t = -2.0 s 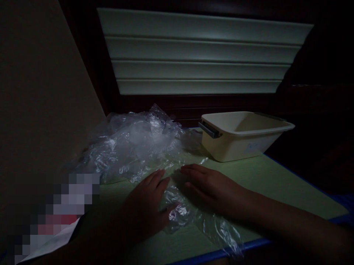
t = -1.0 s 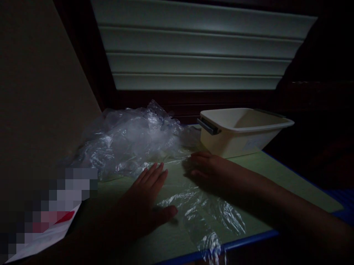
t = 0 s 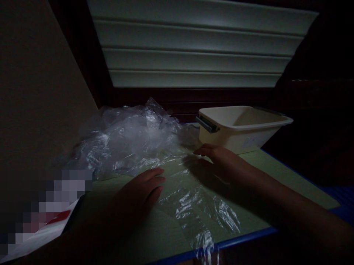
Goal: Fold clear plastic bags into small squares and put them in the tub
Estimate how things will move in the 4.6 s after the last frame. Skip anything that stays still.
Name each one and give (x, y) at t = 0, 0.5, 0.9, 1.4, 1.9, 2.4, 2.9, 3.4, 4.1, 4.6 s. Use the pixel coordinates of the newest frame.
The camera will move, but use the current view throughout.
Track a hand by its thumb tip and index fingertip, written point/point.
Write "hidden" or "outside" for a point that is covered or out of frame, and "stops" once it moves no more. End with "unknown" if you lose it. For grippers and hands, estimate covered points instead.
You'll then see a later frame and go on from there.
clear plastic bag: (185, 195) (183, 195) (181, 195) (181, 195) (181, 195) (180, 195) (181, 195) (180, 194) (178, 193) (177, 190)
left hand: (157, 186)/(166, 182) (164, 204)/(168, 183) (164, 202)/(168, 184) (164, 200)/(168, 183) (169, 200)/(170, 199) (170, 208)/(168, 215) (172, 214)/(168, 221) (166, 214)/(169, 218) (173, 223)/(171, 219) (168, 205)/(168, 217)
right hand: (198, 162)/(193, 163) (187, 203)/(183, 196) (193, 187)/(186, 191) (191, 188)/(187, 187) (193, 181)/(191, 182) (187, 187)/(185, 189) (193, 188)/(194, 195) (196, 242)/(193, 242) (193, 223)/(189, 230) (186, 230)/(178, 210)

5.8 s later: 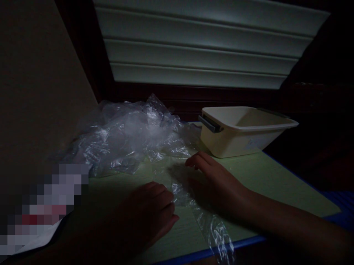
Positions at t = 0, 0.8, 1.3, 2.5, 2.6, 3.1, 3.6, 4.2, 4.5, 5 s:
left hand: (175, 211)/(168, 221) (167, 200)/(167, 209) (171, 213)/(171, 219) (170, 211)/(171, 218) (168, 210)/(171, 217) (169, 209)/(172, 216) (172, 202)/(170, 213) (172, 206)/(170, 213) (172, 205)/(168, 213) (173, 208)/(173, 214)
right hand: (192, 177)/(184, 170) (185, 185)/(180, 190) (206, 209)/(180, 212) (206, 225)/(188, 216) (205, 222)/(188, 216) (191, 212)/(187, 211) (185, 206)/(186, 212) (192, 215)/(186, 208) (183, 202)/(189, 209) (185, 193)/(176, 170)

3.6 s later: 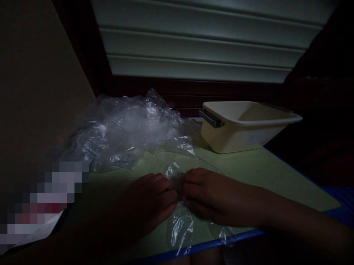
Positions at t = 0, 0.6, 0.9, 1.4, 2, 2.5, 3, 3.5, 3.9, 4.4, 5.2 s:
left hand: (172, 197)/(169, 208) (171, 200)/(170, 207) (172, 200)/(168, 207) (172, 203)/(173, 209) (177, 209)/(173, 213) (176, 205)/(171, 211) (174, 206)/(173, 208) (176, 210)/(173, 222) (174, 210)/(171, 220) (173, 212)/(170, 223) (174, 205)/(174, 219)
right hand: (184, 201)/(186, 206) (191, 209)/(185, 203) (182, 197)/(189, 204) (185, 188)/(176, 165) (183, 188)/(182, 195) (181, 193)/(179, 196) (184, 174)/(182, 175) (184, 182)/(179, 186) (203, 211)/(190, 215) (200, 218)/(199, 227) (199, 222)/(188, 208)

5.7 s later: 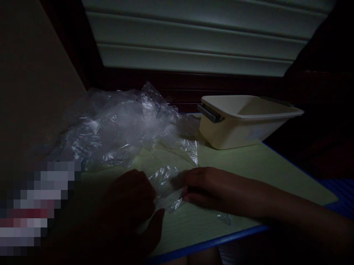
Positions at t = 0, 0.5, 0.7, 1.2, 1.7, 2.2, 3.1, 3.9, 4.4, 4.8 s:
left hand: (162, 205)/(150, 230) (176, 223)/(167, 227) (177, 227)/(170, 224) (177, 243)/(166, 232) (183, 242)/(171, 229) (179, 230)/(171, 227) (177, 214)/(171, 220) (179, 219)/(170, 226) (182, 228)/(174, 227) unknown
right hand: (184, 199)/(184, 204) (182, 193)/(185, 201) (183, 193)/(184, 200) (179, 193)/(183, 187) (179, 191)/(181, 190) (182, 179)/(183, 183) (192, 185)/(186, 189) (197, 180)/(189, 186) (194, 181)/(193, 185) (191, 180)/(186, 179)

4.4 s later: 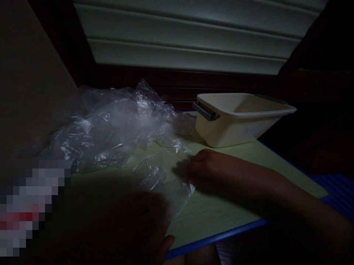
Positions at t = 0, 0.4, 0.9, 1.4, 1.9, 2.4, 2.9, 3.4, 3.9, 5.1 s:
clear plastic bag: (164, 180) (162, 180) (162, 174) (166, 175) (167, 176) (170, 176) (175, 182) (175, 195) (179, 200) (181, 196)
right hand: (189, 180)/(188, 184) (186, 179)/(181, 178) (181, 185)/(176, 184) (195, 203)/(184, 181) (199, 177)/(195, 174) (195, 187)/(185, 183) (200, 172)/(193, 170) (199, 175)/(190, 171) (201, 172)/(191, 170) (192, 149)/(195, 152)

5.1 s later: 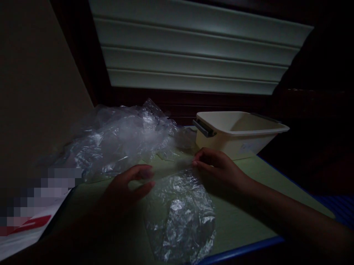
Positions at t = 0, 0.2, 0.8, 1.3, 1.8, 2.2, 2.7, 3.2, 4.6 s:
clear plastic bag: (180, 210) (179, 211) (179, 216) (179, 217) (180, 216) (181, 218) (181, 217) (179, 216) (177, 203)
left hand: (152, 180)/(150, 173) (151, 181)/(151, 181) (147, 182)/(152, 185) (140, 186)/(153, 190) unknown
right hand: (192, 163)/(194, 166) (189, 169)/(190, 166) (190, 172)/(189, 174) (193, 175)/(188, 180) (193, 176)/(185, 176) (164, 191)/(161, 190) (164, 191)/(160, 188) (169, 189)/(164, 187) (192, 166)/(191, 167)

